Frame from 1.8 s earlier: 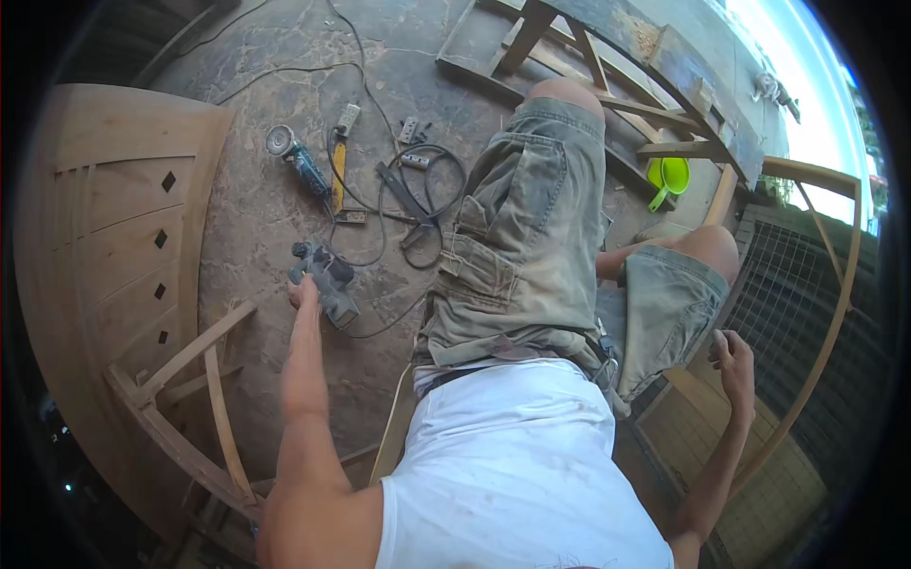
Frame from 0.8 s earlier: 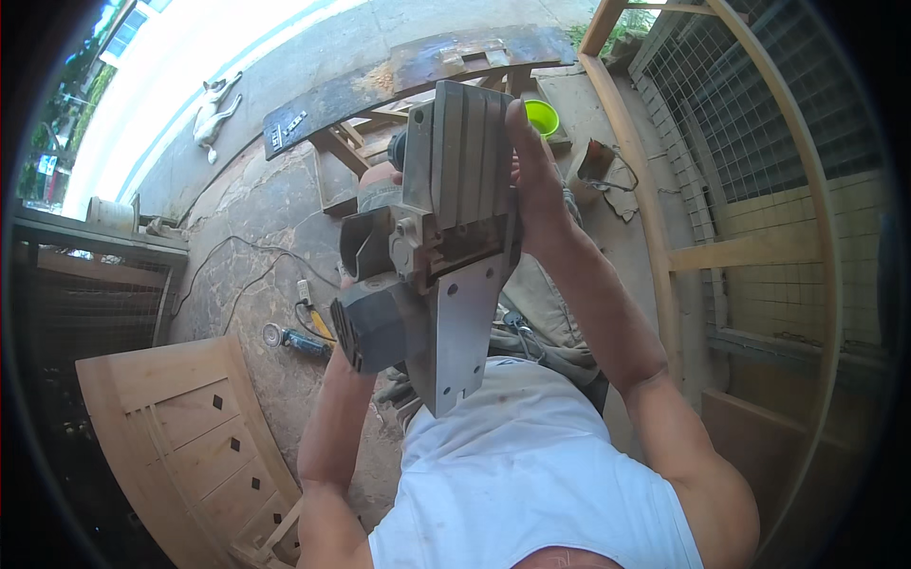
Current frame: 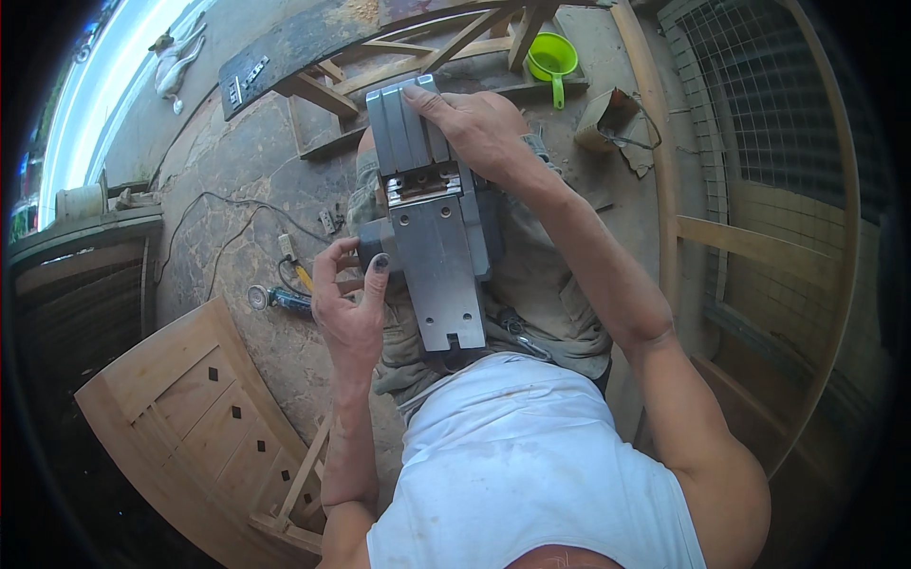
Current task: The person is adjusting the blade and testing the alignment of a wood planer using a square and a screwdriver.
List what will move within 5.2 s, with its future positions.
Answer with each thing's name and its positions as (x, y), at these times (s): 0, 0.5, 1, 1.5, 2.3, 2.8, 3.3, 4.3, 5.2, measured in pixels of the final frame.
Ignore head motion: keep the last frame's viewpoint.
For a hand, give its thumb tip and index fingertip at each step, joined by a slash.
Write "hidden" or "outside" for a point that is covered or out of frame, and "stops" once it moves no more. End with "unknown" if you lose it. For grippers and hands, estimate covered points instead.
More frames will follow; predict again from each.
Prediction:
grey electric wood planer: (430, 220) (449, 217) (447, 213) (450, 215) (393, 243) (384, 240) (493, 230) (540, 215) (438, 220)
metal try square: (362, 272) (362, 272) (362, 272) (362, 272) (362, 272) (362, 272) (362, 272) (352, 284) (247, 205)
left hand: (376, 254)/(364, 243) (400, 182)/(393, 167) (410, 192)/(398, 175) (415, 202)/(397, 177) (394, 333)/(345, 213) (411, 318)/(331, 230) (465, 324)/(449, 204) (353, 273)/(359, 284) (268, 245)/(265, 237)
right hand: (410, 98)/(435, 120) (507, 170)/(502, 155) (500, 173)/(493, 156) (509, 166)/(505, 149) (413, 302)/(440, 209) (493, 180)/(479, 151) (570, 161)/(561, 168) (585, 114)/(567, 92) (525, 73)/(497, 91)

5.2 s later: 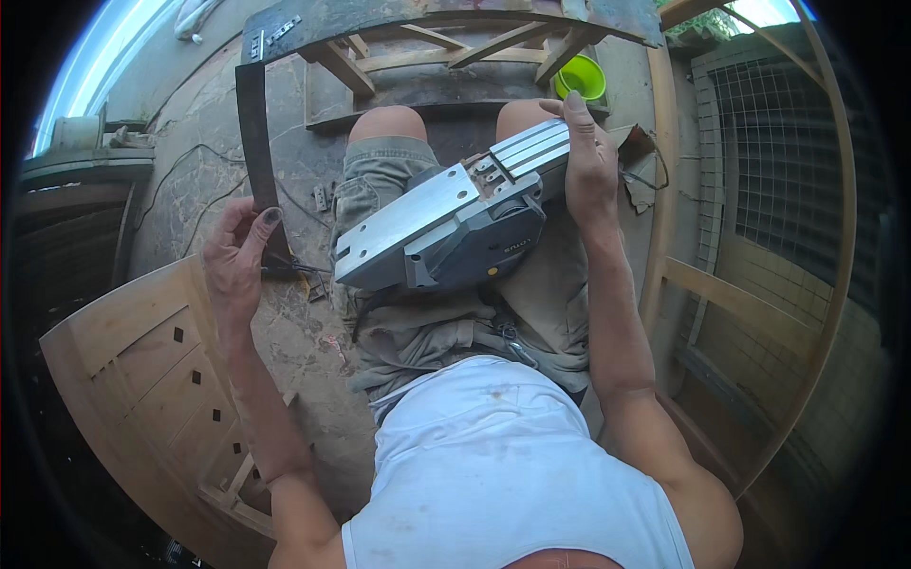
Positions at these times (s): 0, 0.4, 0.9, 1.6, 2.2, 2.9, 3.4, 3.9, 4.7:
grey electric wood planer: (455, 220) (462, 218) (465, 221) (462, 219) (463, 218) (462, 212) (484, 226) stops
metal try square: (259, 164) (450, 116) (458, 163) (469, 157) (407, 26) outside stops
left hand: (272, 211)/(270, 202) (377, 166)/(380, 147) (414, 184)/(417, 168) (416, 181)/(415, 166) (394, 65)/(388, 69) (508, 167)/(492, 111) (548, 207)/(545, 135) (533, 198)/(539, 122) (539, 199)/(545, 120)
right hand: (578, 97)/(541, 106) (600, 124)/(562, 112) (601, 124)/(559, 114) (599, 122)/(558, 110) (606, 138)/(568, 116) (605, 119)/(547, 105) (574, 205)/(558, 183) (583, 165)/(542, 186) (575, 194)/(540, 201)

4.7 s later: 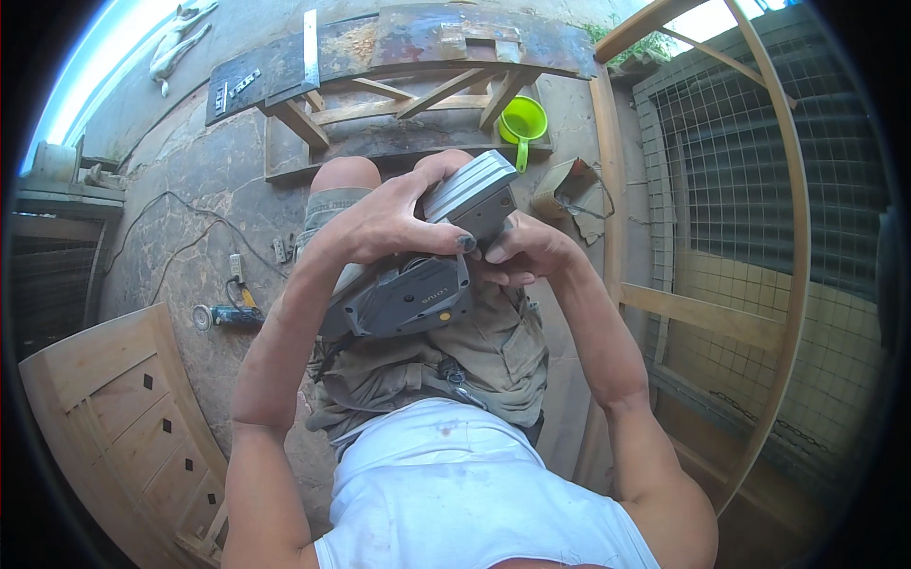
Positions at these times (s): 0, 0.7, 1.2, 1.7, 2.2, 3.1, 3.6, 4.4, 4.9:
left hand: (461, 245)/(471, 167) (455, 263)/(459, 189) (488, 238)/(469, 191) (476, 230)/(467, 195) (470, 219)/(466, 184) (478, 239)/(469, 188) (469, 172)/(470, 179) (332, 211)/(342, 202) (310, 65)/(292, 67)
right hand: (500, 236)/(470, 246) (470, 271)/(462, 247) (473, 286)/(471, 280) (472, 285)/(465, 272) (463, 270)/(472, 254) (466, 274)/(477, 249) (480, 283)/(467, 264) (477, 275)/(470, 238) (507, 281)/(501, 265)

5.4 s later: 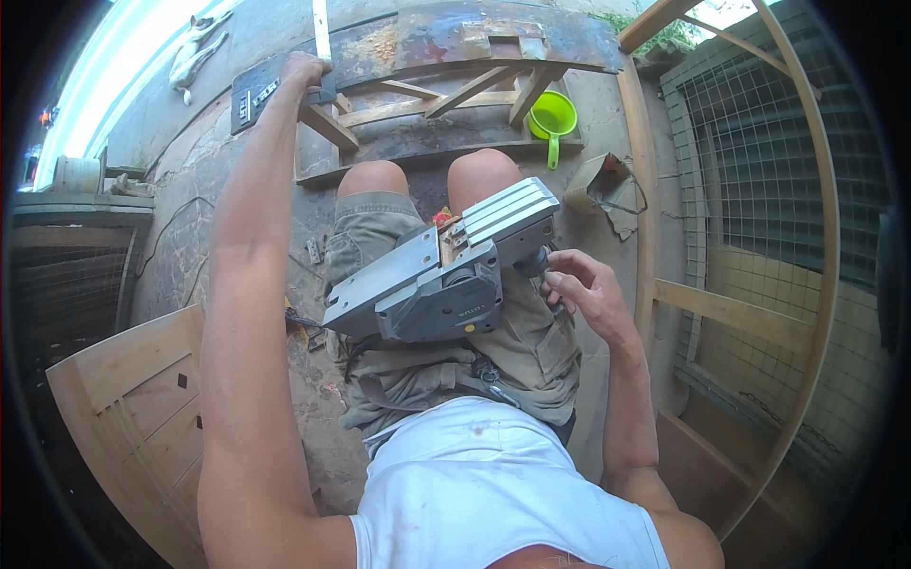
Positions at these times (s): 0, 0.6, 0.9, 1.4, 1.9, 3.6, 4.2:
grey electric wood planer: (444, 276) (450, 269) (455, 266) stops
metal try square: (323, 46) (440, 213) (451, 226) (449, 236) (448, 233) (458, 217) (461, 217)
left hand: (330, 79)/(317, 74) (391, 227)/(402, 211) (411, 239)/(421, 220) (414, 238)/(431, 219) (410, 242)/(426, 229) (428, 226)/(432, 212) (429, 226)/(435, 211)
right hand: (553, 277)/(545, 265) (566, 252)/(555, 236) (547, 248)/(541, 230) (551, 247)/(543, 226) (554, 247)/(545, 226) (554, 249)/(540, 238) (553, 251)/(539, 239)

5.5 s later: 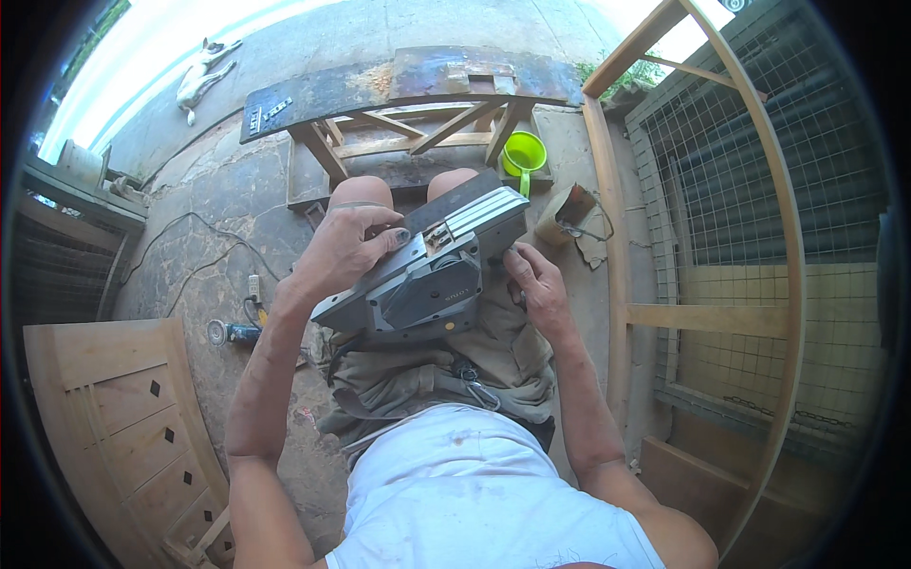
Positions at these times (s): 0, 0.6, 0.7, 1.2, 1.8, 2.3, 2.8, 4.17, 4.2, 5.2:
grey electric wood planer: (424, 273) (419, 276) (425, 275) (431, 279) (448, 319) (430, 277) (423, 241) (446, 277) (448, 279) (459, 268)
metal try square: (427, 215) (329, 79) (339, 82) (346, 78) stops
left hand: (398, 234)/(398, 221) (332, 73)/(328, 78) (344, 72)/(337, 74) (421, 223)/(429, 227) (413, 294)/(421, 264) (446, 246)/(429, 194) (430, 199)/(447, 160) (456, 235)/(467, 194) (459, 236)/(471, 195) (471, 234)/(472, 192)
right hand: (509, 254)/(501, 247) (484, 272)/(487, 253) (487, 274)/(491, 254) (496, 281)/(498, 265) (526, 312)/(517, 298) (482, 271)/(480, 255) (460, 274)/(478, 222) (475, 275)/(488, 226) (476, 274)/(490, 227) (481, 288)/(493, 270)

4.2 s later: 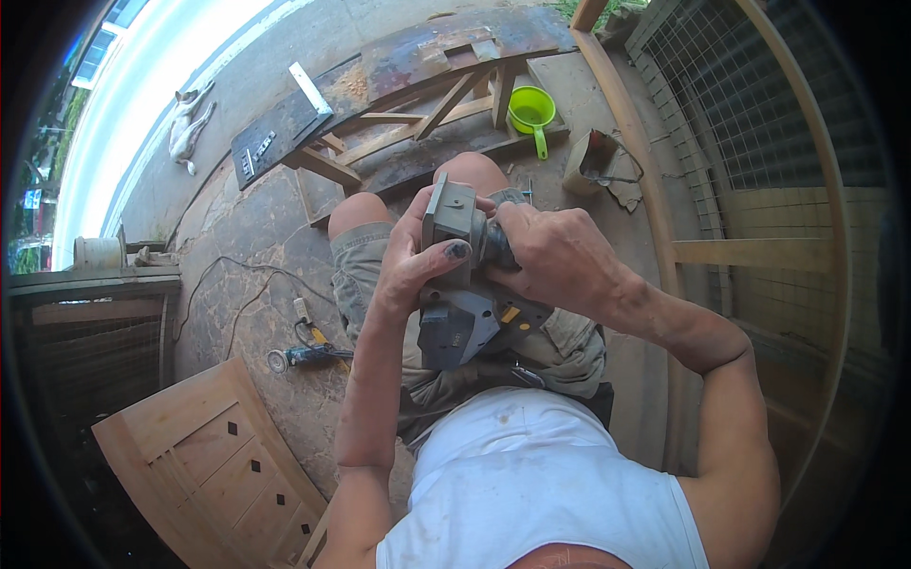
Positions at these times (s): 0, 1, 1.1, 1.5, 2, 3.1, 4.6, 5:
grey electric wood planer: (464, 284) (472, 273) (470, 274) (487, 280) (478, 275) (483, 294) (481, 284) (472, 281)
left hand: (458, 249)/(467, 188) (471, 243)/(469, 183) (476, 235)/(469, 179) (505, 244)/(494, 176) (481, 194)/(491, 158) (476, 224)/(494, 214) (506, 263)/(489, 213) (413, 218)/(469, 210)
right hand: (494, 269)/(497, 215) (500, 286)/(509, 261) (497, 264)/(514, 235) (530, 266)/(535, 255) (528, 278)/(520, 280) (516, 293)/(525, 295) (355, 141)/(376, 192) (557, 138)/(530, 157)

